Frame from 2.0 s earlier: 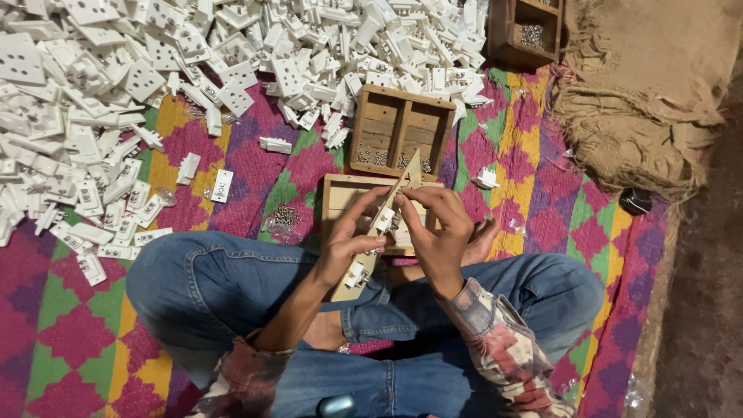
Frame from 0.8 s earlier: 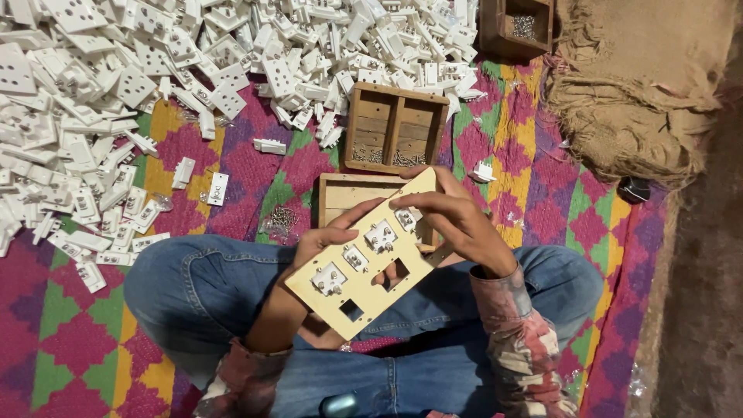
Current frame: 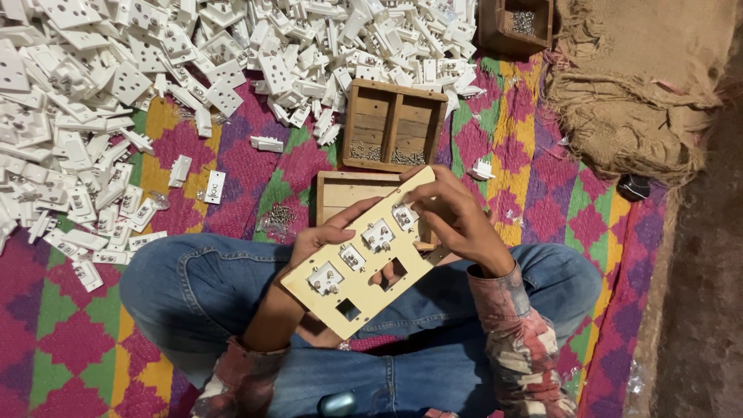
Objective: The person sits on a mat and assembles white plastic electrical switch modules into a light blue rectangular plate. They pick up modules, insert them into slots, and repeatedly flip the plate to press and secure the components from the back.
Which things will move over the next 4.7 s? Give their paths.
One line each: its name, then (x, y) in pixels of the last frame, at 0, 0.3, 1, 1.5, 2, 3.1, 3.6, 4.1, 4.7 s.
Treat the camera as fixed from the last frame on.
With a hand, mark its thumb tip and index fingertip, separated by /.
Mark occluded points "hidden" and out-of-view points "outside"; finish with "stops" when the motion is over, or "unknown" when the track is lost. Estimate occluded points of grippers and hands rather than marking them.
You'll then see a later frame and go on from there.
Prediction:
light blue switch plate with cream back: (362, 253) (362, 253) (361, 251) (362, 251) (360, 252) (371, 253) (363, 197) (331, 178) (325, 172)
left hand: (348, 235)/(385, 202) (347, 235)/(386, 204) (348, 234)/(383, 202) (348, 235)/(384, 203) (347, 237)/(383, 204) (351, 241)/(382, 204) (374, 255)/(364, 187) (356, 234)/(359, 195) (353, 228)/(352, 193)
right hand: (423, 213)/(410, 204) (420, 212)/(412, 202) (423, 217)/(402, 202) (425, 217)/(398, 203) (426, 217)/(396, 203) (425, 212)/(409, 204) (485, 156)/(483, 146) (444, 148)/(441, 144) (393, 76)/(412, 75)

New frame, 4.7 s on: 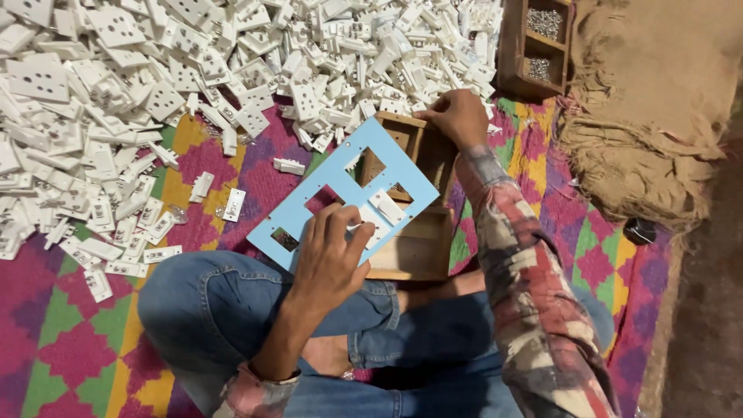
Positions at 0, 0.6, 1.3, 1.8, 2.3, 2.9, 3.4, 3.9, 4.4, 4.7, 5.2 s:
light blue switch plate with cream back: (345, 203) (346, 205) (353, 224) (361, 226) (367, 229) (353, 217) (342, 216) (325, 207) stops
white switch module: (439, 104) (442, 108) (412, 222) (415, 223) (419, 218) (409, 204) (396, 200) (377, 187) (379, 192) stops
left hand: (367, 260)/(371, 226) (364, 258)/(371, 225) (375, 276)/(383, 235) (380, 271)/(393, 244) (389, 280)/(396, 248) (375, 266)/(403, 222) (366, 259)/(394, 214) (355, 251)/(375, 199) (358, 252)/(378, 203) stops
right hand: (413, 113)/(431, 113) (432, 115)/(442, 100) (422, 202)/(423, 191) (435, 191)/(439, 185) (445, 193)/(451, 183) (424, 215)/(429, 178) (461, 179)/(452, 165) (430, 190)/(422, 183) (430, 191)/(420, 183) (429, 180)/(426, 174) (425, 184)/(427, 178)

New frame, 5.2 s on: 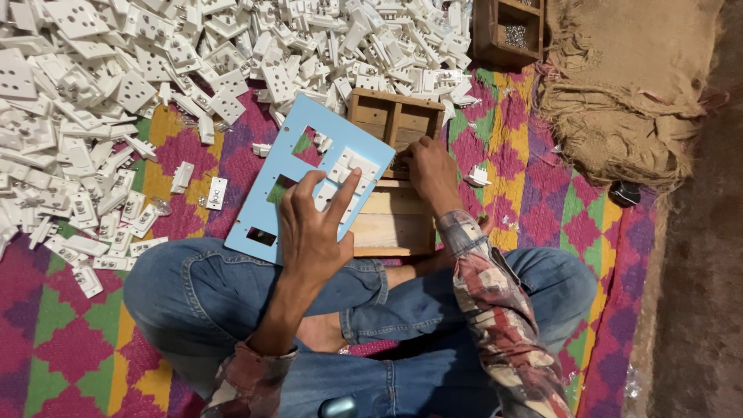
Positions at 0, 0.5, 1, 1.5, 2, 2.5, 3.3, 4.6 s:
light blue switch plate with cream back: (310, 183) (320, 187) (324, 188) (325, 188) (325, 192) (333, 198) stops
white switch module: (360, 164) (375, 171) (378, 172) (380, 172) (375, 173) (386, 178) stops
left hand: (342, 227)/(357, 174) (346, 230)/(371, 181) (348, 229)/(375, 182) (346, 230)/(377, 184) (345, 227)/(376, 188) (353, 225)/(384, 195) stops
right hand: (407, 158)/(409, 153) (407, 163)/(409, 151) (405, 146)/(406, 139) (410, 153)/(408, 145) (375, 175)/(380, 165) (377, 178)/(404, 142) (382, 182)/(390, 143) (379, 181)/(387, 144)

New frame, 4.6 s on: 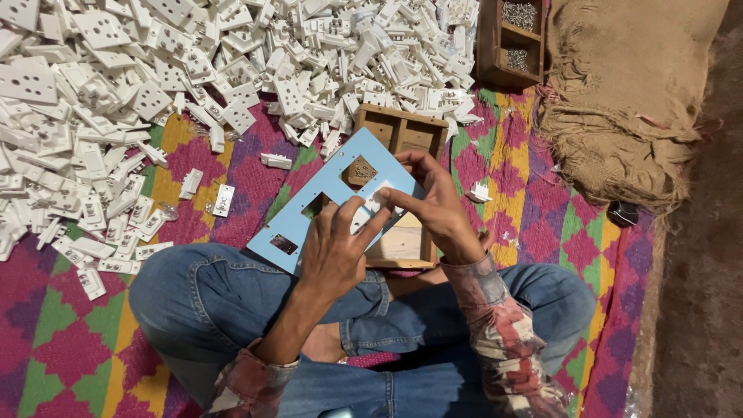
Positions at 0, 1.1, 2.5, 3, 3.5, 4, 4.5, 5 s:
light blue switch plate with cream back: (337, 209) (334, 209) (335, 206) (316, 202) (283, 220) (330, 228) (340, 229) (352, 240)
white switch module: (390, 194) (388, 194) (390, 195) (349, 183) (264, 160) (321, 171) (345, 175) (364, 183)
left hand: (353, 244)/(384, 211) (353, 247)/(382, 212) (351, 246)/(382, 201) (351, 239)/(323, 175) (259, 220)/(291, 188) (295, 227)/(336, 212) (316, 227)/(349, 209) (331, 231)/(366, 213)
right hand: (384, 196)/(392, 160) (379, 199)/(391, 159) (390, 180)/(393, 157) (460, 145)/(447, 137) (379, 172)/(377, 164) (381, 174)/(382, 164) (375, 168)/(382, 166) (445, 169)/(453, 166)

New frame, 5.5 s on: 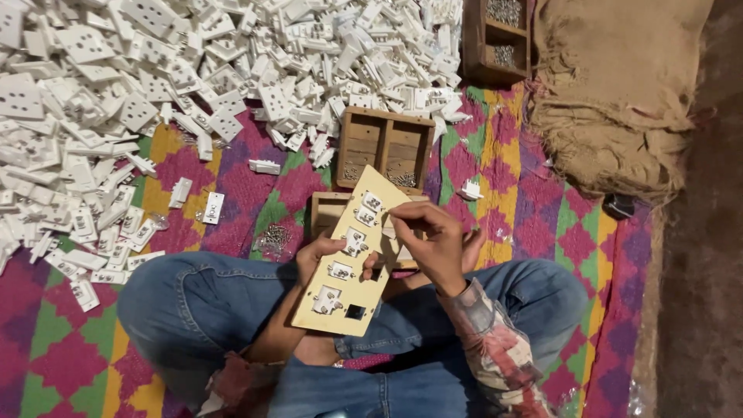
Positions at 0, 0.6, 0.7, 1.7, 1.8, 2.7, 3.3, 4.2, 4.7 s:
light blue switch plate with cream back: (352, 253) (356, 258) (356, 258) (354, 259) (355, 260) (354, 265) (359, 258) (368, 221) (360, 215)
white switch module: (373, 202) (374, 209) (373, 209) (376, 211) (376, 212) (377, 217) (381, 200) (384, 189) (375, 182)
left hand: (339, 240)/(373, 230) (336, 249)/(371, 229) (336, 248)/(371, 229) (336, 254)/(368, 223) (336, 256)/(368, 222) (327, 263)/(381, 243) (337, 239)/(387, 231) (362, 218)/(353, 215) (352, 221)/(346, 205)
right hand: (394, 220)/(394, 210) (388, 225)/(391, 216) (389, 225)/(391, 215) (389, 223)/(392, 214) (389, 222)/(397, 214) (388, 231)/(398, 220) (396, 217)/(400, 206) (395, 200)/(400, 195) (387, 205)/(393, 192)

